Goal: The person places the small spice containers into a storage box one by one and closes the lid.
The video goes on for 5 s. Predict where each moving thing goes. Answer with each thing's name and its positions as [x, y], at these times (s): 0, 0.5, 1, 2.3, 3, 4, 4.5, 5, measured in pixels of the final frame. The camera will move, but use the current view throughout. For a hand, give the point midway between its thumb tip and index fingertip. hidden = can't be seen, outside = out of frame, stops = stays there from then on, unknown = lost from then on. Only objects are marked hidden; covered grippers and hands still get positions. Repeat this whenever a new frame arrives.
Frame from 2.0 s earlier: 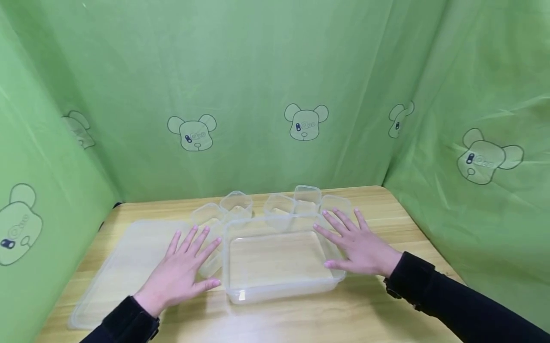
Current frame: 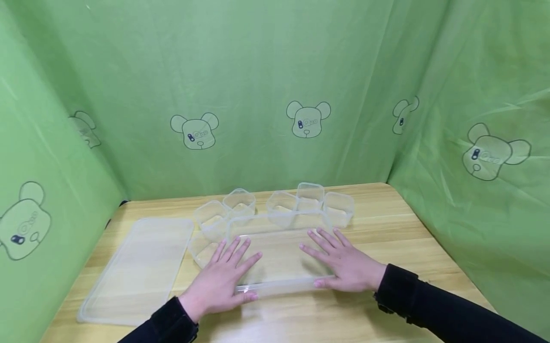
left hand: [273, 271] [280, 277] [277, 281] [277, 282] [276, 284] stops
right hand: [321, 262] [321, 262] [320, 261] [322, 276] [326, 280] [337, 212] [340, 203] [338, 209]

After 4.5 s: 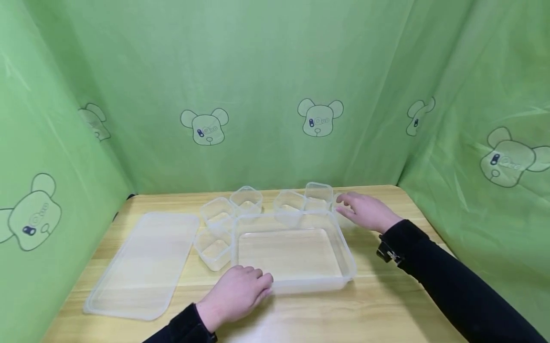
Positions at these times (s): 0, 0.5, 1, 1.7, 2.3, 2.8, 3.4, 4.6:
small clear plastic container: [346, 211] [346, 211] [346, 210] [352, 217] [358, 196] [344, 198] [325, 217] [321, 234]
right hand: [349, 205] [347, 211] [351, 214] [359, 213] [367, 199] [355, 205] [337, 223] [332, 246]

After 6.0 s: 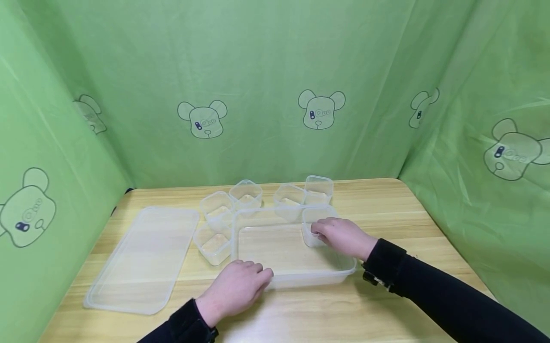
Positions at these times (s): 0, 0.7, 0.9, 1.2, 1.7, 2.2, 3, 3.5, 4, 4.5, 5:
small clear plastic container: [319, 191] [319, 191] [319, 191] [319, 191] [319, 191] [319, 191] [318, 191] [318, 190] [321, 191] [327, 194] [333, 190]
right hand: [332, 235] [330, 236] [330, 233] [331, 225] [335, 201] [334, 192] [327, 195] [328, 195] [330, 194] [337, 193] [345, 188]

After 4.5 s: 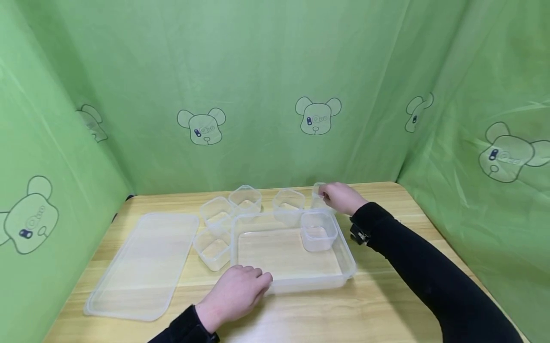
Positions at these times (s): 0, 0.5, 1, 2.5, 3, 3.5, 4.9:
small clear plastic container: [325, 198] [330, 194] [329, 186] [298, 218] [289, 228] [289, 235] [288, 236]
right hand: [335, 197] [342, 192] [341, 187] [313, 221] [304, 230] [302, 237] [305, 244]

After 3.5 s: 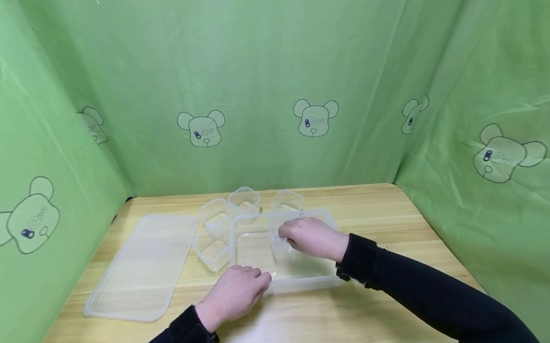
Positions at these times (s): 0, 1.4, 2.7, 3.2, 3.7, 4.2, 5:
right hand: [300, 237] [304, 244] [301, 241] [298, 242] [299, 239] [308, 216] [310, 201]

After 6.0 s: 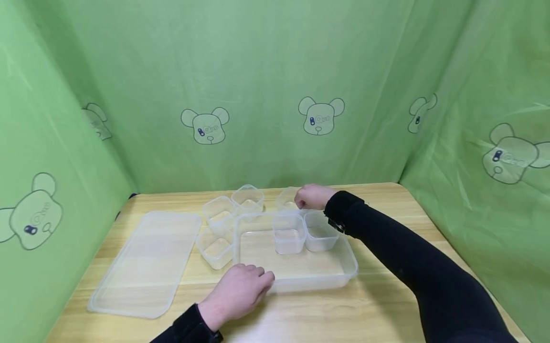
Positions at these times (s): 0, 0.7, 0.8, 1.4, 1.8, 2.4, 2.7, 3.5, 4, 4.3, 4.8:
small clear plastic container: [292, 203] [297, 201] [299, 201] [314, 200] [318, 191] [326, 187] [328, 192] [333, 216] [332, 237] [331, 250] [331, 257]
right hand: [319, 205] [321, 203] [321, 204] [329, 195] [334, 187] [343, 187] [346, 194] [352, 223] [351, 239] [351, 247] [349, 255]

